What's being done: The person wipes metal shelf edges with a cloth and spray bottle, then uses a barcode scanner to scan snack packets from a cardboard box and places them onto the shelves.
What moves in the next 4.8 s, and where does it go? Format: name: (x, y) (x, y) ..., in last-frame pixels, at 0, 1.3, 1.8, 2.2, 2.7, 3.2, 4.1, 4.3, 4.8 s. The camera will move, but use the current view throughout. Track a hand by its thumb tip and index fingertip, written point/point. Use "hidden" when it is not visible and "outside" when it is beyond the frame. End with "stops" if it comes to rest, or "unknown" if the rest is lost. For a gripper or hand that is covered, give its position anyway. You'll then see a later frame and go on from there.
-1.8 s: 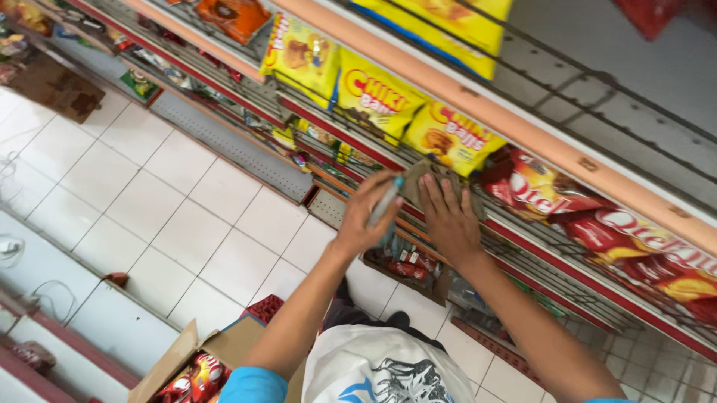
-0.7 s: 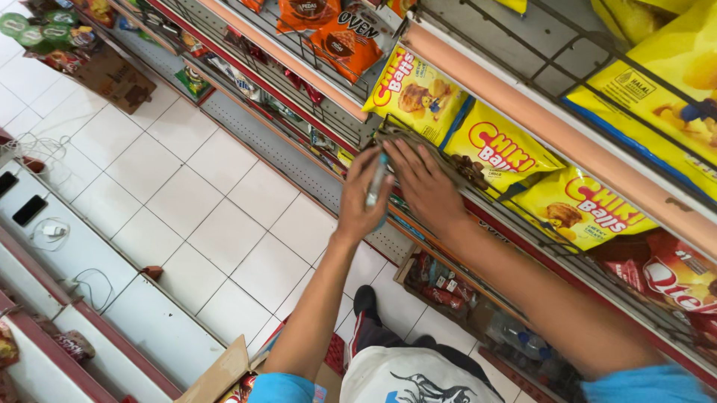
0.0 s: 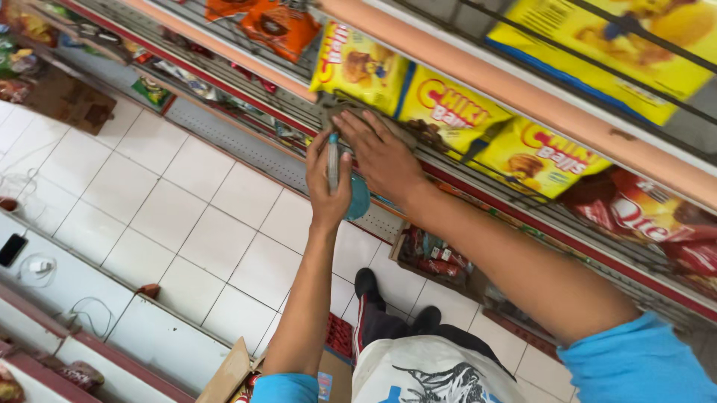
blue spray bottle: (345, 185) (511, 338) outside outside (351, 399) hidden hidden hidden hidden
plain tan cloth: (365, 123) (564, 287) outside outside outside outside outside outside outside
left hand: (348, 153)/(339, 136) (524, 322)/(515, 298) outside (357, 401)/outside outside outside outside (354, 401)/(334, 397) outside
right hand: (361, 159)/(344, 121) (557, 314)/(538, 286) (430, 399)/(423, 386) outside outside outside (367, 386)/(362, 366) (362, 388)/(338, 368) outside/(346, 398)

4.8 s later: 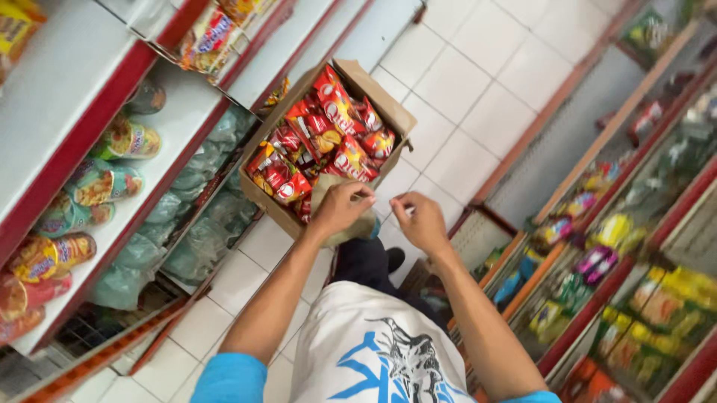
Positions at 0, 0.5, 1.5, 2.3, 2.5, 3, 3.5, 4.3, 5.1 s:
green checkered cloth: hidden hidden outside outside (217, 397) outside outside outside outside
black barcode scanner: hidden hidden outside outside (175, 374) (178, 338) hidden hidden hidden
left hand: (370, 202)/(368, 198) (314, 203)/(360, 170) (89, 204)/outside outside outside outside outside outside outside
right hand: (390, 200)/(396, 203) (360, 225)/(353, 182) (8, 127)/outside outside/(141, 373) (189, 361)/(177, 349) (202, 328)/(182, 322) outside outside outside

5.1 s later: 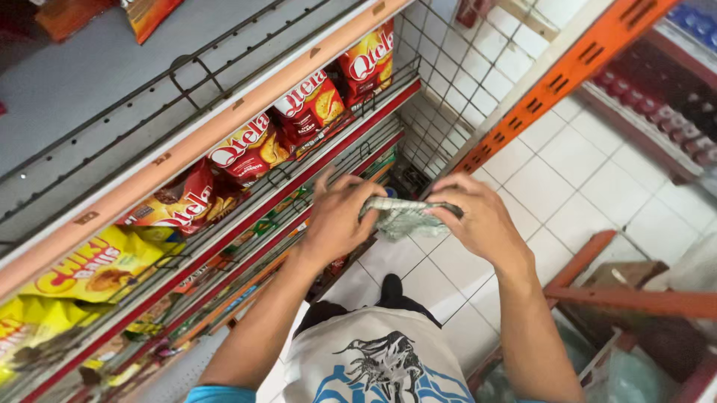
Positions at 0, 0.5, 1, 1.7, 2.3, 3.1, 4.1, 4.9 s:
green checkered cloth: (408, 217) (370, 63) outside outside outside outside outside hidden
left hand: (374, 211)/(381, 193) (315, 83)/(321, 63) outside outside outside outside outside outside
right hand: (427, 209)/(429, 196) (458, 43)/(462, 14) outside outside outside outside outside unknown

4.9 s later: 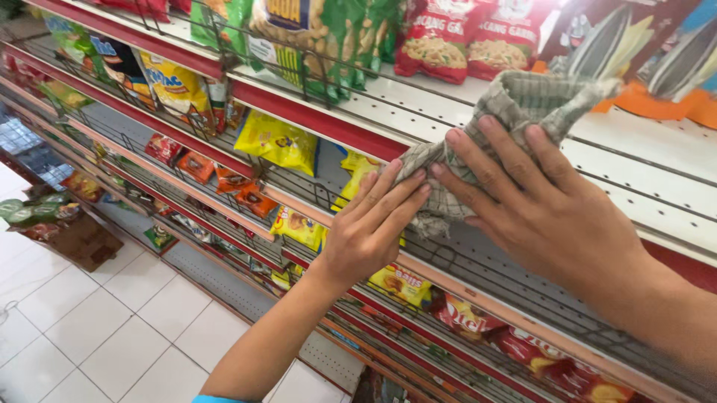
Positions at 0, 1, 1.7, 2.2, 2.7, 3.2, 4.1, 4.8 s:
green checkered cloth: (493, 140) (283, 64) (386, 217) (326, 183) (302, 170) (381, 222) (570, 314) outside
left hand: (397, 210)/(423, 185) (268, 144)/(265, 113) (369, 265)/(374, 246) (303, 225)/(302, 204) (305, 226)/(293, 202) (384, 274)/(376, 246) (529, 364)/(540, 333) outside
right hand: (471, 220)/(440, 160) (294, 129)/(251, 79) (396, 262)/(376, 232) (324, 221)/(297, 188) (310, 220)/(290, 190) (409, 273)/(390, 243) (580, 371)/(552, 333) outside

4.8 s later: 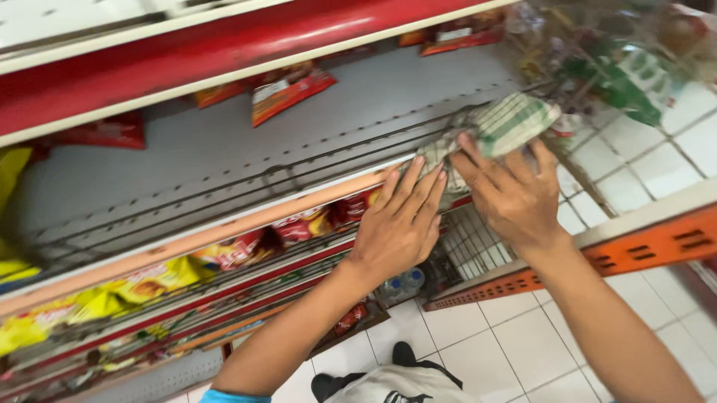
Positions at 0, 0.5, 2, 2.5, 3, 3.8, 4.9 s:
green checkered cloth: (493, 134) (460, 161) (437, 221) (487, 191) (466, 200) (378, 223) (253, 281)
left hand: (434, 218)/(439, 175) (402, 181)/(404, 141) (407, 249)/(400, 217) (400, 249)/(394, 215) (398, 247)/(392, 214) (333, 278)/(327, 251) (216, 310)/(221, 315)
right hand: (470, 172)/(457, 153) (428, 176)/(424, 156) (426, 234)/(436, 214) (479, 201)/(490, 182) (442, 213)/(449, 186) (363, 251)/(333, 247) (246, 309)/(210, 301)

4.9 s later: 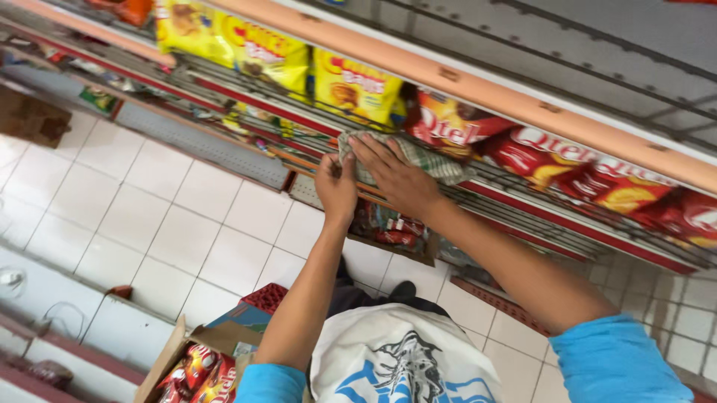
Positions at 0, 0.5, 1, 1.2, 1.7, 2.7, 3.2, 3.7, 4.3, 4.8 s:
green checkered cloth: (406, 157) (388, 158) (245, 113) (207, 99) (188, 82) (286, 370) (280, 394) outside outside outside
red and orange snack packet: hidden hidden hidden hidden hidden hidden (251, 402) (257, 391) outside outside
left hand: (351, 155)/(352, 162) (342, 159)/(340, 167) (215, 121)/(218, 127) (178, 109)/(189, 118) (186, 112)/(190, 114) (268, 364)/(276, 359) (258, 388)/(260, 389) (241, 400)/outside outside outside
right hand: (382, 177)/(362, 145) (374, 178)/(347, 147) (241, 128)/(207, 104) (209, 115)/(170, 89) (193, 115)/(162, 89) (305, 354)/(286, 345) (269, 353)/(271, 343) (213, 357)/(208, 346) outside/(210, 399) outside

